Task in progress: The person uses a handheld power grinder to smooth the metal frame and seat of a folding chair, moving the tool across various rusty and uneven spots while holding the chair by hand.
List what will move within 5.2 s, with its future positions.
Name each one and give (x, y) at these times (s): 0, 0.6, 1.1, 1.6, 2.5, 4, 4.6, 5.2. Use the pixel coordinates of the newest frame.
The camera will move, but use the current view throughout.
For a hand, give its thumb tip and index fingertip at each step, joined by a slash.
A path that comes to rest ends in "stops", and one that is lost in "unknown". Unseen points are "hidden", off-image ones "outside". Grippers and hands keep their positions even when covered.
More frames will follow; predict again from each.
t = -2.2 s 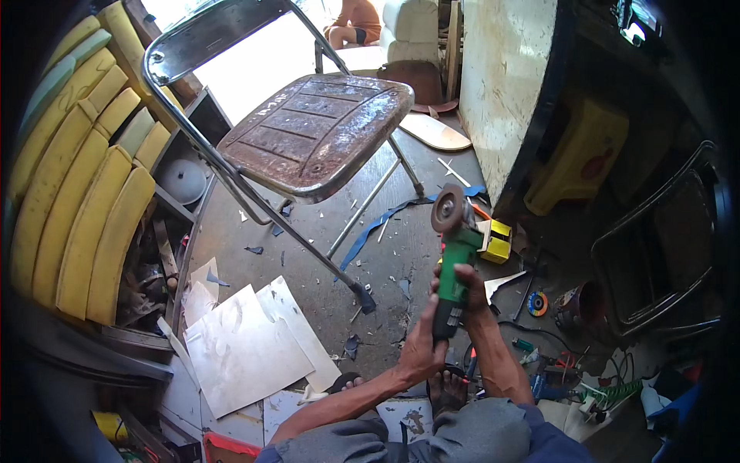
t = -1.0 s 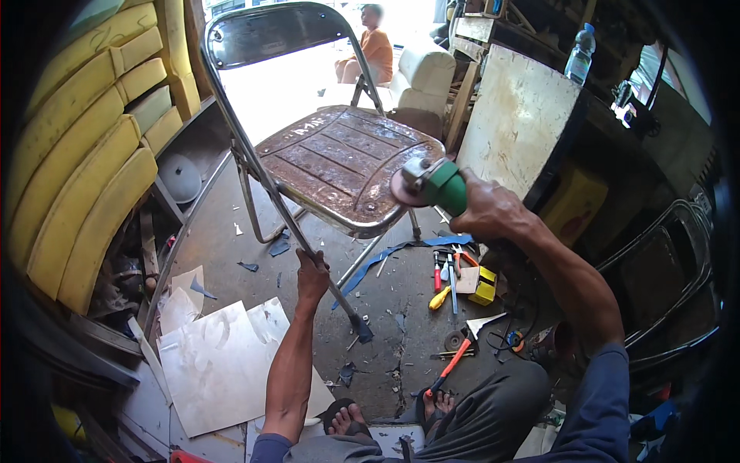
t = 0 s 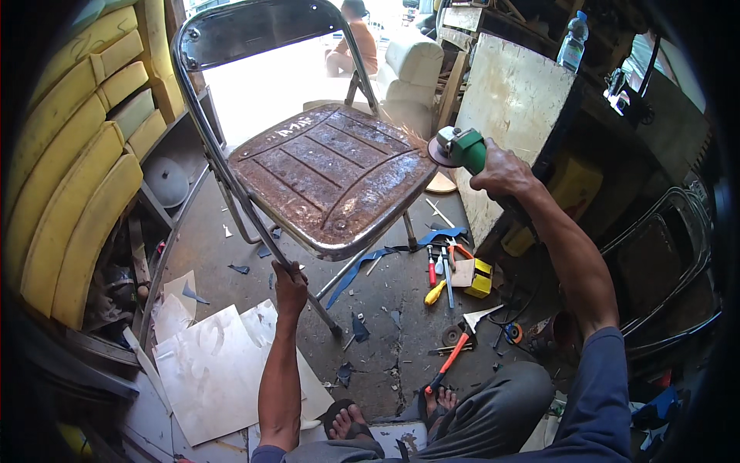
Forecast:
green angle grinder: (474, 155) (398, 212) (467, 160) (465, 143) (442, 127) (484, 154) (470, 139) (459, 141)
left hand: (295, 262)/(279, 258) (293, 263)/(282, 261) (293, 264)/(274, 261) (296, 266)/(284, 266) (297, 265)/(287, 268) stops
right hand: (481, 185)/(490, 155) (422, 247)/(419, 198) (479, 189)/(482, 153) (472, 170)/(476, 147) (448, 151)/(460, 141) (491, 180)/(492, 157) (481, 168)/(486, 141) (469, 171)/(478, 144)

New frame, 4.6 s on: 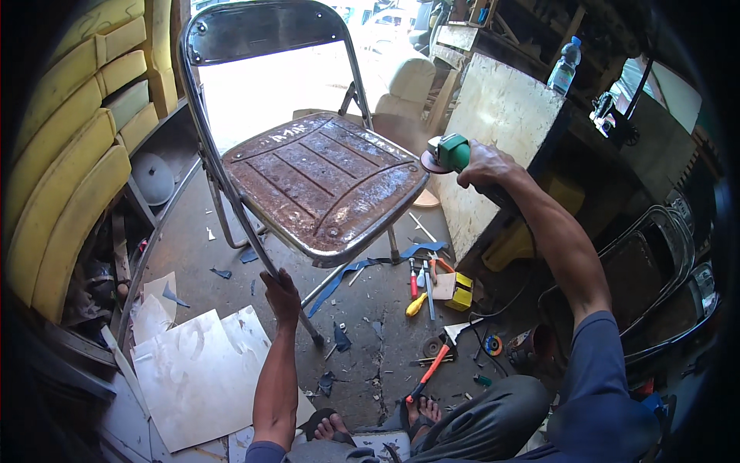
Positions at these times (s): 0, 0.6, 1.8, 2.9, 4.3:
green angle grinder: (459, 156) (449, 157) (357, 215) (309, 174) (320, 187)
right hand: (468, 185)/(474, 158) (457, 187)/(466, 161) (377, 256)/(374, 203) (324, 209)/(323, 175) (339, 224)/(336, 183)

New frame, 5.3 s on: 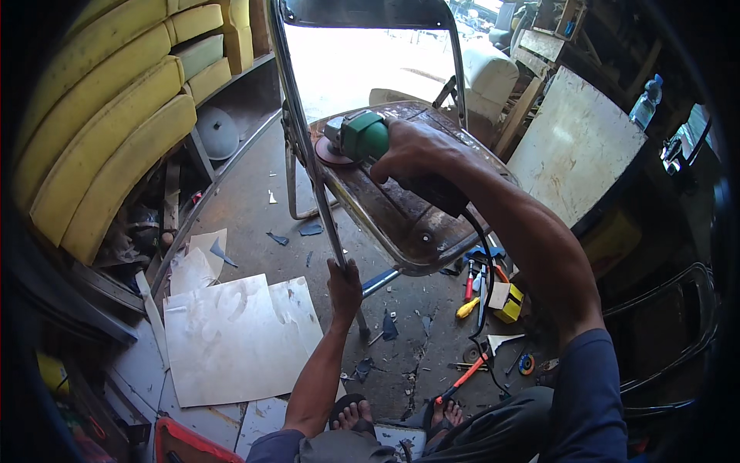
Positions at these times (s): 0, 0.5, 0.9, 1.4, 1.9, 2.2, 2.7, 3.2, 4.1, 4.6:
green angle grinder: (371, 139) (361, 136) (369, 143) (344, 120) (340, 105) (336, 104) (354, 129) (356, 133) (414, 100) (347, 111)
rusty metal folding chair: (399, 176) (396, 178) (395, 179) (395, 182) (389, 193) (386, 195) (388, 201) (391, 197) stops
left hand: (352, 261)/(339, 262) (351, 261)/(340, 263) (351, 261)/(340, 265) (352, 263)/(342, 267) (351, 275)/(332, 269) (347, 278)/(326, 269) (343, 281)/(334, 280) (349, 277)/(338, 275) (352, 277)/(336, 275) (356, 283)/(337, 275)
right hand: (380, 179)/(387, 149) (373, 173)/(377, 138) (382, 182)/(387, 147) (356, 153)/(364, 133) (350, 134)/(357, 116) (341, 133)/(354, 112) (375, 155)/(372, 128) (378, 159)/(377, 131) (419, 117)/(433, 100) (362, 132)/(368, 108)

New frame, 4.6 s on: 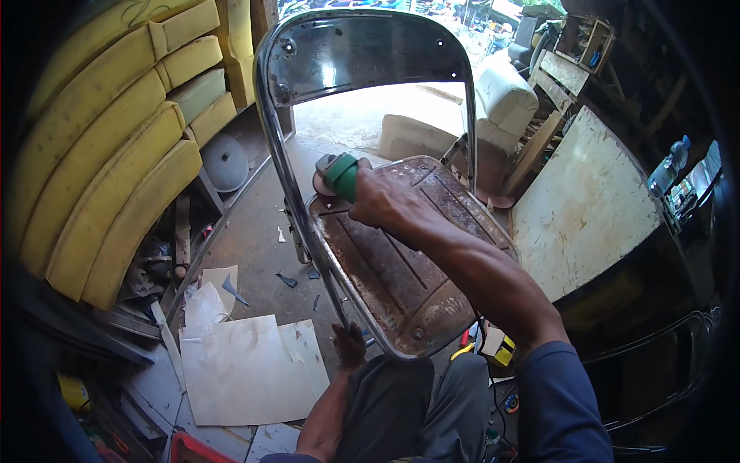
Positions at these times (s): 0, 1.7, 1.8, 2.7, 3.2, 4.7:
green angle grinder: (347, 179) (400, 160) (403, 155) (480, 187) (440, 158) (432, 157)
rusty metal folding chair: (395, 243) (382, 247) (380, 248) (401, 240) (409, 245) (403, 242)
left hand: (356, 326)/(339, 320) (324, 321)/(342, 323) (327, 321)/(340, 323) (351, 323)/(339, 321) (359, 324)/(344, 323) (352, 321)/(338, 320)
right hand: (362, 206)/(370, 173) (389, 189)/(412, 172) (396, 184)/(419, 170) (474, 213)/(495, 193) (440, 182)/(463, 164) (425, 183)/(449, 165)

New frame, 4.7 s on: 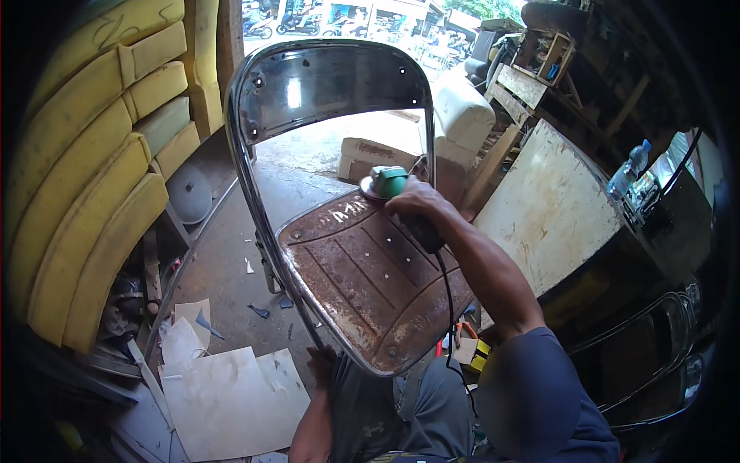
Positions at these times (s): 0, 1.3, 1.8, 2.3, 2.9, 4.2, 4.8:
green angle grinder: (395, 186) (423, 192) (437, 204) (470, 232) (493, 297) (459, 359) (461, 350)
rusty metal folding chair: (370, 266) (372, 266) (371, 265) (367, 259) (359, 253) (344, 248) (334, 249)
left hand: (328, 346)/(314, 346) (328, 344)/(316, 348) (329, 344)/(318, 347) (325, 341)/(312, 342) (315, 334)/(304, 335) (319, 348)/(315, 336) (308, 349)/(304, 337)
right hand: (390, 212)/(412, 192) (416, 216)/(432, 204) (432, 226)/(446, 216) (464, 259)/(472, 240) (487, 326)/(507, 297) (448, 389)/(470, 356) (456, 384)/(472, 346)

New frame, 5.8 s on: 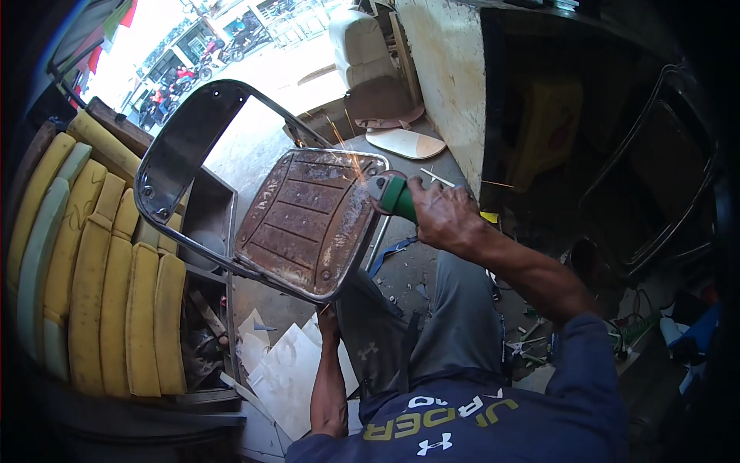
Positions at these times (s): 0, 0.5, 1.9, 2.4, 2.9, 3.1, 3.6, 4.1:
green angle grinder: (401, 198) (383, 211) (377, 210) (372, 245) (371, 264) (365, 274) (356, 275) (364, 274)
rusty metal folding chair: (302, 218) hidden (312, 215) (311, 218) (315, 216) (312, 216) (315, 215) (320, 213)
right hand: (427, 226)/(422, 187) (415, 223)/(400, 186) (410, 230)/(395, 196) (405, 256)/(385, 220) (402, 281)/(382, 244) (396, 283)/(373, 249) (386, 290)/(361, 251) (392, 289)/(366, 250)

